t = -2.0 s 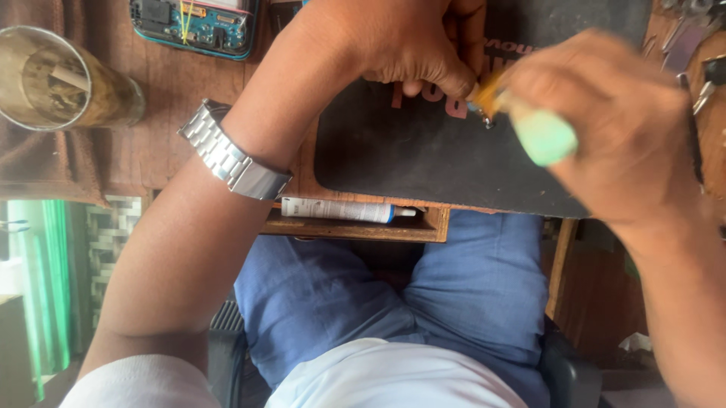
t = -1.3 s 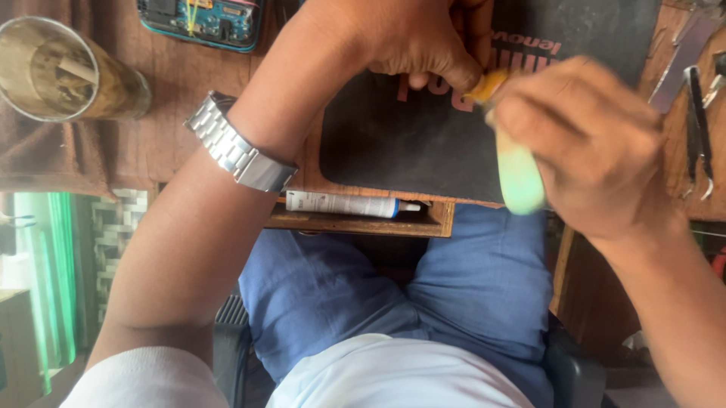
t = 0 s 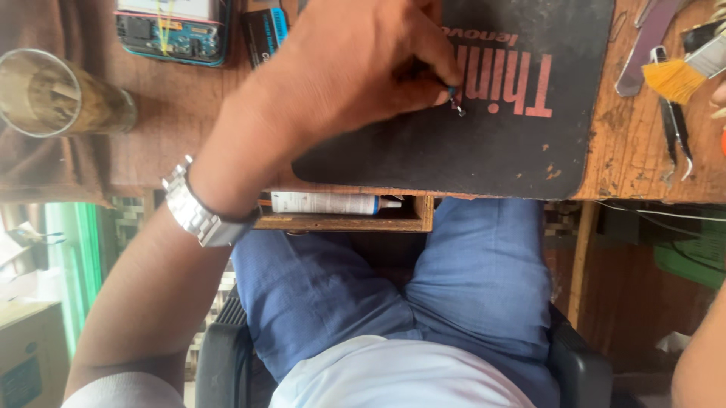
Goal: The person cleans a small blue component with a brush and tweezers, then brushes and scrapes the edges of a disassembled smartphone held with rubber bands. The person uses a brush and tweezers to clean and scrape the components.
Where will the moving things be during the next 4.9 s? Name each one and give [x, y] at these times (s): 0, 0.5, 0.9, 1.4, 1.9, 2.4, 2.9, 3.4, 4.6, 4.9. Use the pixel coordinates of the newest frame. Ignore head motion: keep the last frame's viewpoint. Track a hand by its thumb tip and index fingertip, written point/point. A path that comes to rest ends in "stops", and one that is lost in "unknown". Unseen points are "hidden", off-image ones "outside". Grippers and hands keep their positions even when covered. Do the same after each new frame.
small brush with orange bristles and pale green handle: [701, 63] [672, 41] [566, 25] stops
black curved-tip tweezers: [673, 122] [673, 122] [673, 122] [673, 122] [624, 107] [567, 90] [557, 55] stops
small blue round component with flex tail: [454, 97] [440, 90] [439, 94] [443, 97] [442, 103] [434, 104] stops
left hand: [435, 97]/[444, 76] [413, 127]/[425, 106] [426, 104]/[430, 78] [452, 121]/[419, 78] [427, 113]/[430, 96] [438, 160]/[444, 98] [439, 163]/[446, 95] [441, 171]/[447, 102] stops
right hand: [700, 68]/[679, 72] [702, 64]/[671, 76] [626, 52]/[646, 31] [702, 151]/[723, 139] [660, 153]/[672, 144] [499, 94]/[516, 70] [498, 67]/[516, 58] [494, 66]/[511, 62] stops

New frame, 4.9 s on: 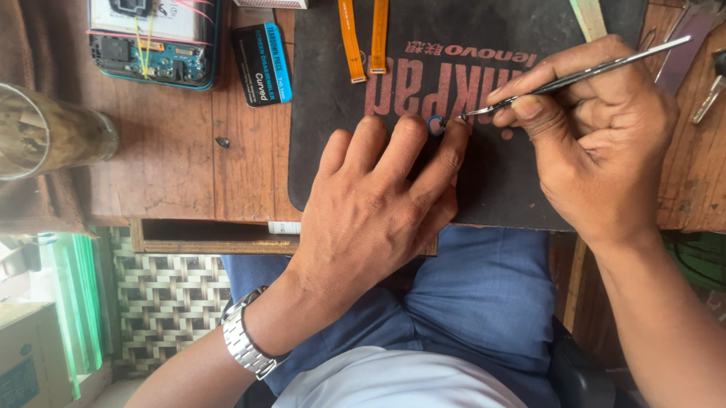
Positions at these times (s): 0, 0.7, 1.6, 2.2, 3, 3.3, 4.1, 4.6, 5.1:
black curved-tip tweezers: [576, 77] [573, 79] [606, 113] [576, 119] stops
right hand: [513, 86]/[531, 84] [512, 88]/[531, 84] [535, 105]/[575, 87] [515, 115]/[555, 107] [517, 109]/[557, 104] [519, 107]/[556, 106] [518, 108]/[556, 108] [513, 109]/[556, 109] [516, 107]/[558, 103]

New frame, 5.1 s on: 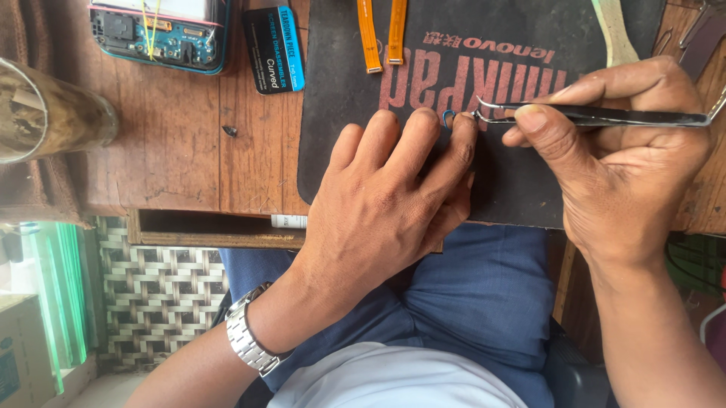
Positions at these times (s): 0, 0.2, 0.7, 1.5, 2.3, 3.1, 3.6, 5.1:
black curved-tip tweezers: [594, 116] [595, 117] [592, 117] [620, 138] [602, 92] [591, 86] [593, 84] [593, 79]
small blue round component with flex tail: [451, 117] [452, 116] [451, 117] [441, 125] stops
right hand: [532, 105]/[574, 102] [532, 106]/[572, 104] [531, 108]/[575, 102] [551, 130]/[595, 108] [539, 105]/[570, 84] [531, 96]/[564, 88] [528, 91]/[565, 84] [522, 90]/[557, 71]

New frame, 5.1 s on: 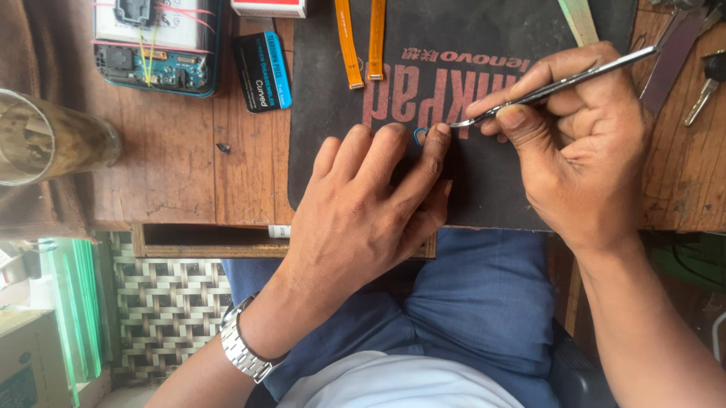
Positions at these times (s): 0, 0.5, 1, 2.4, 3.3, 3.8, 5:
small brush with orange bristles and pale green handle: [579, 25] [579, 25] [579, 25] [579, 25] [573, 50] [521, 109] [557, 142]
black curved-tip tweezers: [556, 87] [555, 89] [556, 88] [698, 114] [704, 106] [710, 99] [710, 99]
right hand: [499, 99]/[532, 80] [501, 97]/[533, 78] [501, 97]/[532, 79] [695, 154]/[719, 132] [583, 77]/[587, 59] [489, 71]/[483, 78] [500, 101]/[474, 104]

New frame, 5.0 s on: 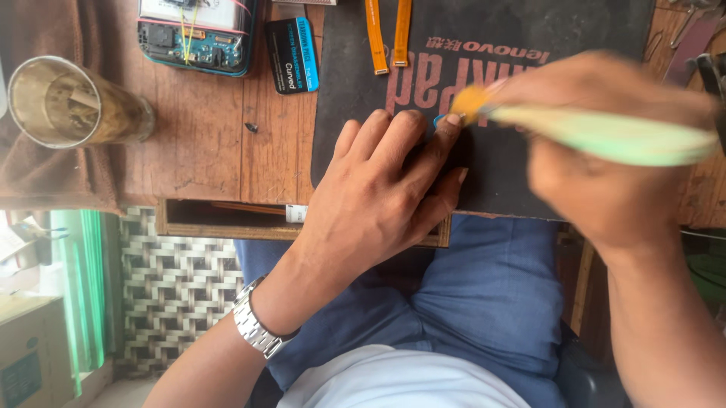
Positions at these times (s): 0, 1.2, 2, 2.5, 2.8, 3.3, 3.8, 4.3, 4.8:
small brush with orange bristles and pale green handle: [579, 127] [531, 85] [654, 69] [701, 140] [707, 145] [699, 133] [725, 136] [700, 232] [710, 183]
small blue round component with flex tail: [440, 121] [445, 120] [448, 124] [459, 117] [465, 126] [429, 69] [391, 10] stops
left hand: [457, 177]/[456, 111] [454, 176]/[452, 118] [443, 155]/[439, 90] [440, 133]/[441, 108] [452, 132]/[445, 115] [383, 18]/[386, 26] outside outside outside
right hand: [519, 94]/[495, 95] [516, 88]/[505, 90] [629, 97]/[625, 81] [676, 145]/[667, 150] [675, 140]/[661, 144] [667, 133]/[654, 134] [683, 136]/[671, 135] [594, 174]/[621, 157] [616, 168]/[633, 156]

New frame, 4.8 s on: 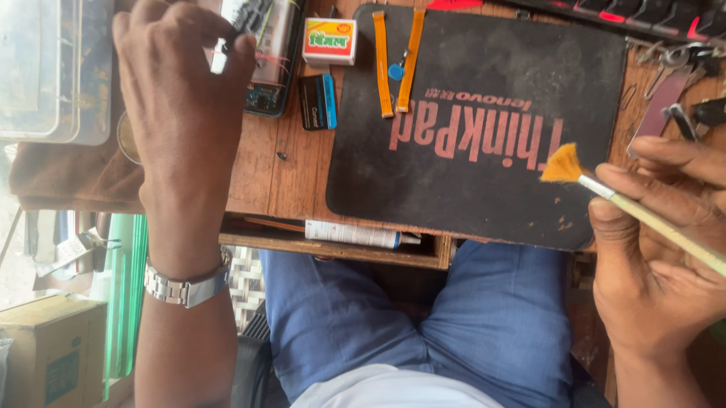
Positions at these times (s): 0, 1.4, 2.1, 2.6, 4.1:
small brush with orange bristles and pale green handle: [635, 211] [601, 161] [611, 164] [638, 170] [725, 149]
disassembled smartphone with rubber bands: [270, 51] [274, 70] [291, 80] [314, 92] [459, 113]
black plastic phone speaker bracket: [247, 23] [399, 56] stops
left hand: [237, 47]/[223, 45] [297, 23]/[253, 8] unknown
right hand: [594, 204]/[607, 192] [560, 152]/[573, 137] [561, 160]/[567, 141] [589, 156]/[602, 137] [710, 163]/[711, 154]

